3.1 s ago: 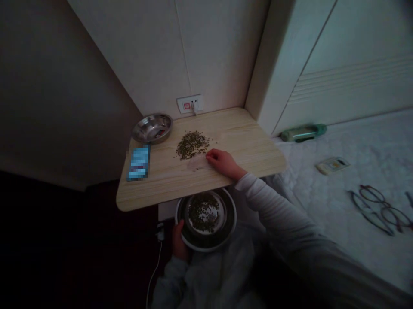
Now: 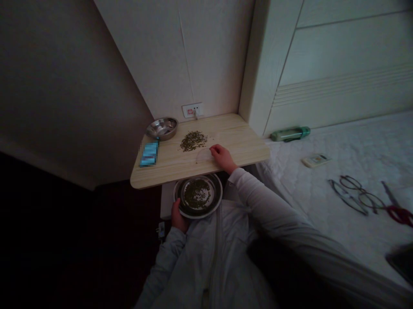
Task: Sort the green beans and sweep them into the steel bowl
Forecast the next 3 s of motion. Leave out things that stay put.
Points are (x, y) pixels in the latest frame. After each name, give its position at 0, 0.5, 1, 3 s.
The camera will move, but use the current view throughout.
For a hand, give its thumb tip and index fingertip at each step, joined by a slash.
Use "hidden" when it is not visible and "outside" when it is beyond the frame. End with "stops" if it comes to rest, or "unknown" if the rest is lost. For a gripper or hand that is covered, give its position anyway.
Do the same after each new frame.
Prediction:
right hand: (212, 150)/(210, 151) (211, 150)/(209, 151) (210, 150)/(209, 152) (215, 159)/(215, 160)

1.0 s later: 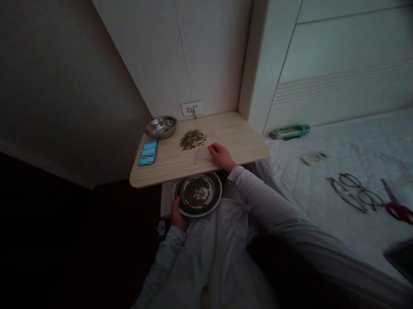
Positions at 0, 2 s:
right hand: (209, 149)/(208, 150) (214, 158)/(214, 158)

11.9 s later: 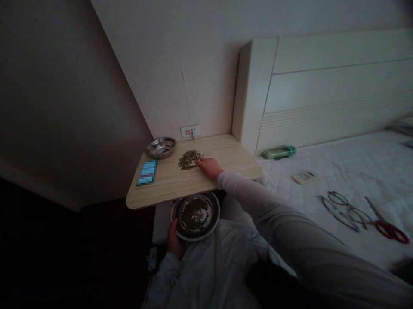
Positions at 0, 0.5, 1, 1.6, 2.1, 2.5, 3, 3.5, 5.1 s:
clear plastic scraper: (190, 163) (193, 167) (185, 178) (188, 188) (189, 174) (211, 175) (196, 184) (203, 182) (203, 182)
right hand: (200, 166)/(198, 166) (202, 170)/(201, 170) (195, 178)/(194, 177) (198, 189)/(196, 188) (200, 176)/(198, 174) (220, 174)/(217, 174) (205, 180)/(203, 181) (212, 180)/(209, 180) (211, 179)/(209, 180)

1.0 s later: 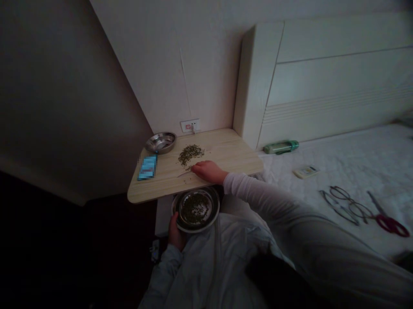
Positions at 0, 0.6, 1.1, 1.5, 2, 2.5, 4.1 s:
clear plastic scraper: (185, 173) (188, 183) (189, 169) (211, 170) (196, 179) (203, 177) (204, 177)
left hand: (179, 216)/(179, 212) (178, 212)/(182, 209) (179, 212)/(184, 209) (180, 214)/(181, 212) (178, 212)/(181, 211) (179, 215)/(180, 212) (186, 208)/(191, 205)
right hand: (195, 173)/(194, 172) (199, 184)/(196, 182) (200, 170)/(198, 169) (220, 169)/(218, 168) (205, 175)/(203, 176) (212, 174)/(209, 175) (211, 173)/(209, 174)

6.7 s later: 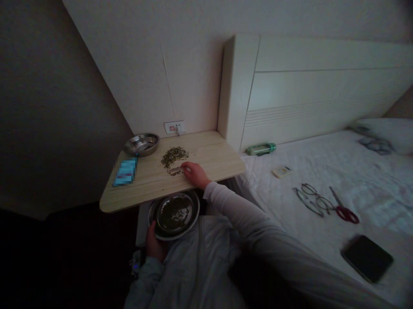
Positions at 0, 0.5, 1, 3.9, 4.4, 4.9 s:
large steel bowl: hidden (174, 215) (175, 215) (183, 213) stops
clear plastic scraper: (176, 170) (160, 191) (172, 172) (175, 173) (175, 174) (176, 181)
right hand: (184, 171)/(179, 168) (171, 187)/(166, 187) (183, 173)/(178, 170) (185, 172)/(181, 169) (184, 173)/(180, 170) (186, 180)/(181, 179)

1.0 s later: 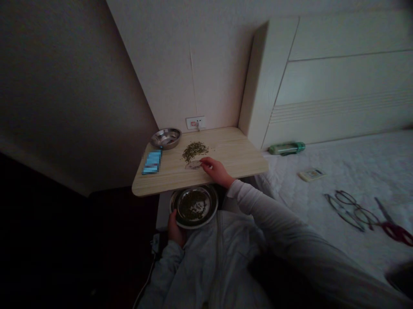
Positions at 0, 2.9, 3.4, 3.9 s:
clear plastic scraper: (194, 165) (196, 166) (195, 167) (197, 174)
left hand: (178, 210)/(183, 206) (185, 206)/(188, 204) unknown
right hand: (203, 167)/(199, 164) (204, 165)/(201, 163) (204, 167)/(200, 164) (206, 174)/(201, 172)

